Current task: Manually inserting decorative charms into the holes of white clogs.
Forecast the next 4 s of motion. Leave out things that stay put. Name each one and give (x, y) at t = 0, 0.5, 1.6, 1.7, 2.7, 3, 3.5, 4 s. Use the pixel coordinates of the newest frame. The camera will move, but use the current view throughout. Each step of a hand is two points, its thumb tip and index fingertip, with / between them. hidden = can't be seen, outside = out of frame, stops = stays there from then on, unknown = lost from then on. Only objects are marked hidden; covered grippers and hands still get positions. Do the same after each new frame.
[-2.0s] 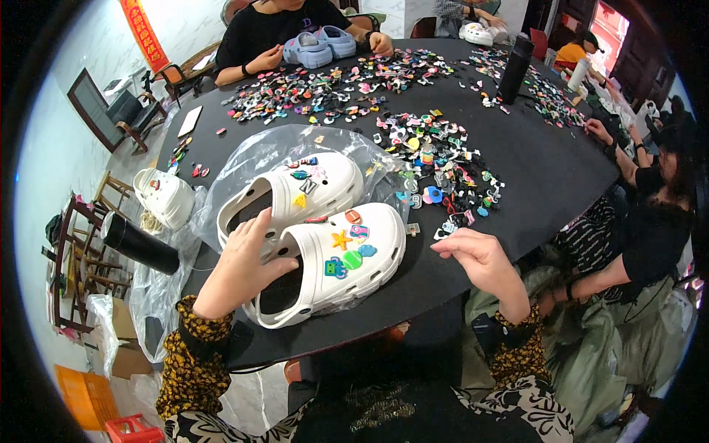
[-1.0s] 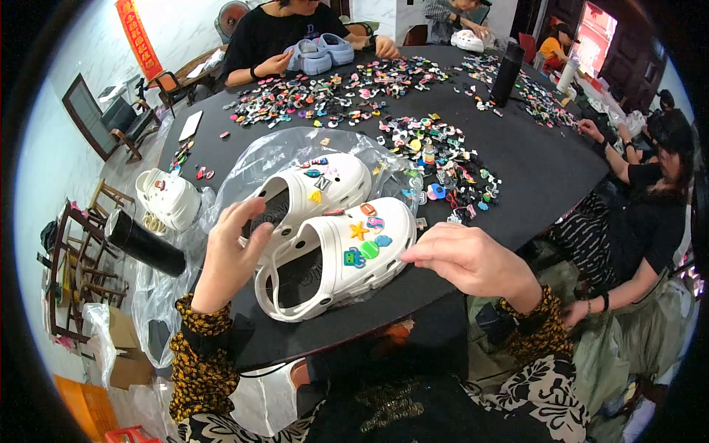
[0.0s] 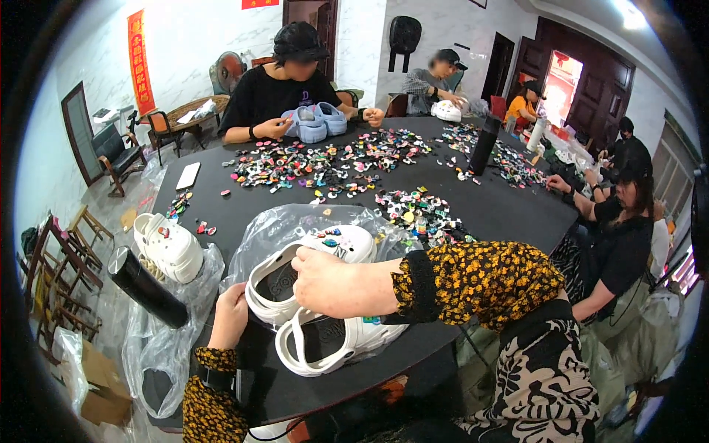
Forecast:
white clog with starfish charm: (346, 330) (350, 328) (510, 248) (504, 248) (530, 217) (532, 215) (533, 211) (527, 224)
white clog with letter charms: (312, 253) (312, 260) (489, 211) (482, 212) (488, 210) (490, 211) (496, 206) (494, 206)
right hand: (324, 299)/(322, 291) (340, 290)/(341, 285) (503, 213)/(500, 210) (498, 215)/(494, 209) (499, 234)/(491, 217) (500, 233)/(499, 219) (510, 232)/(508, 217) (494, 240)/(484, 228)

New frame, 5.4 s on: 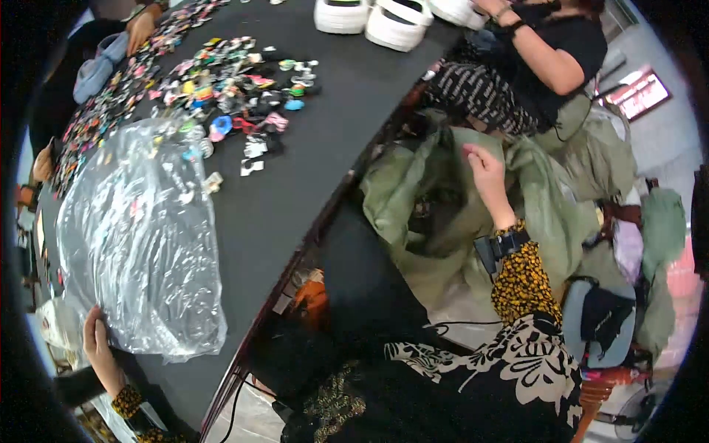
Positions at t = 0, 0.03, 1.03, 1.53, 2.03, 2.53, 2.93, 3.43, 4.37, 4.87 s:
green woven sack: (438, 210) (437, 201) (420, 191) (417, 212) (412, 215) (419, 215) (417, 217) (409, 213) (422, 215) (415, 218)
left hand: (97, 318)/(96, 305) (97, 315)/(96, 302) (147, 361)/(128, 336) (164, 368)/(141, 355) (162, 374)/(140, 362) (163, 367)/(141, 356) (160, 372)/(139, 362) (158, 375)/(136, 367) (154, 375)/(136, 363) (146, 394)/(130, 384)
right hand: (470, 151)/(465, 141) (473, 156)/(468, 148) (358, 206)/(353, 195) (419, 278)/(417, 273) (408, 279)/(409, 275) (445, 256)/(447, 256) (440, 257)/(442, 260) (425, 297)/(426, 301) (467, 231)/(467, 220) (432, 234)/(430, 226)

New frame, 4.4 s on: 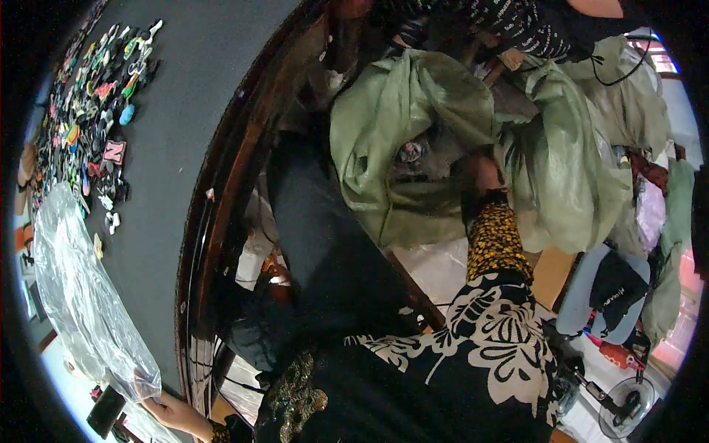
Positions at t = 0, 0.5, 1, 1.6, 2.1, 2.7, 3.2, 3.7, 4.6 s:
white clog with flower charms: hidden hidden hidden (418, 168) (570, 273) hidden (76, 382) (76, 382) (82, 319)
white clog with lollipop and avocado charms: hidden hidden hidden (458, 126) hidden hidden hidden hidden (42, 275)
frosted plastic shoe bag with logo: hidden hidden (418, 180) (441, 149) (605, 86) hidden hidden (74, 390) (77, 334)
green woven sack: (412, 150) (404, 151) (401, 154) (372, 218) stops
left hand: (149, 391)/(134, 384) (151, 402)/(138, 397) (151, 404)/(136, 394) (153, 384)/(138, 376) (156, 435)/(133, 426) outside/(119, 441) unknown
right hand: (468, 167)/(468, 154) (426, 169)/(424, 159) (451, 195)/(451, 186) (513, 142)/(510, 138) unknown

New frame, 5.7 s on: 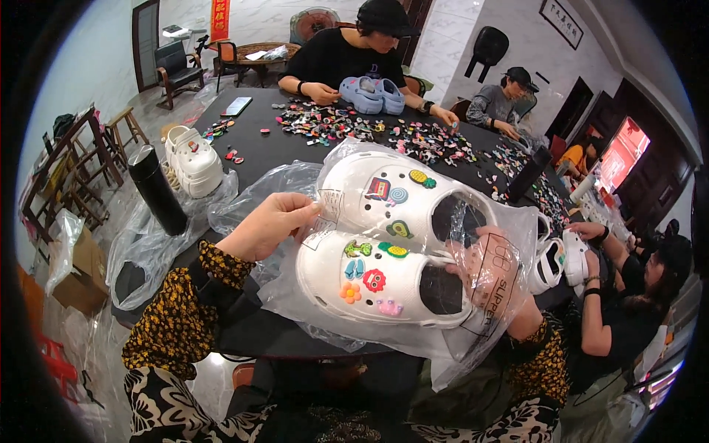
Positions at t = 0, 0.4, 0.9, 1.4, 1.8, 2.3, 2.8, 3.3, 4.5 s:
white clog with flower charms: (382, 282) (395, 297) (453, 306) (485, 255) (347, 251) (304, 271) (309, 258) (301, 249) (296, 229)
white clog with lollipop and avocado charms: (404, 202) (411, 231) (478, 256) (521, 206) (401, 207) (369, 255) (371, 268) (365, 267) (336, 279)
frosted plastic shoe bag with logo: (399, 260) (351, 241) (315, 242) (320, 246) stops
left hand: (318, 206)/(323, 218) (270, 176)/(273, 184) (232, 165)/(237, 174) (268, 182)/(270, 159) (279, 212)/(288, 210) (282, 239)/(275, 211) (334, 323)/(333, 275) (313, 298)/(308, 248) (300, 275)/(302, 261)
right hand: (451, 268)/(450, 249) (452, 279)/(448, 266) (497, 294)/(502, 288) (540, 257)/(542, 247) (405, 254)/(411, 243) (359, 325)/(359, 300) (392, 320)/(392, 306) (364, 324)/(366, 310) (422, 306)/(416, 287)

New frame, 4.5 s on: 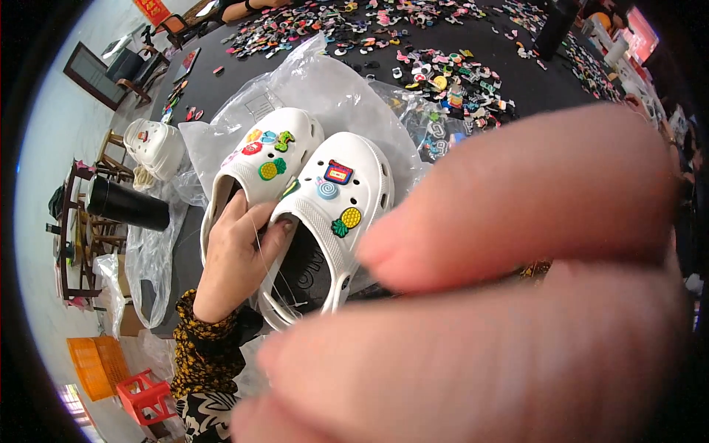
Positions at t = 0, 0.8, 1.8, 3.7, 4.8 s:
white clog with flower charms: (257, 172) (265, 169) (253, 174) (256, 186) (256, 186)
right hand: (426, 308)/(398, 287) (536, 291)/(527, 281) unknown

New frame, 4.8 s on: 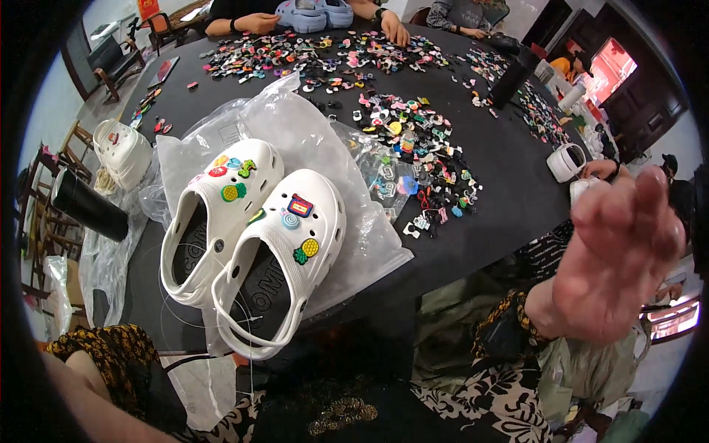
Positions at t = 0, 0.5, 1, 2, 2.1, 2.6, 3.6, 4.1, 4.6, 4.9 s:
white clog with flower charms: (219, 216) (219, 216) (235, 193) (232, 198) (232, 198) hidden hidden (229, 208) stops
small black charm: hidden hidden hidden hidden hidden hidden hidden (412, 149) (315, 181) (311, 188)
left hand: outside (230, 261)/(240, 206) (231, 244)/(190, 194) (245, 263)/(212, 219) (245, 263)/(213, 220) unknown
right hand: (652, 285)/(667, 225) (489, 133)/(475, 118) (443, 158)/(436, 153) (437, 165)/(433, 159) (434, 171)/(431, 163) (439, 161)/(433, 160) (435, 155)/(433, 152) (423, 149)/(419, 145) (328, 183)/(326, 175) (326, 197)/(323, 188)

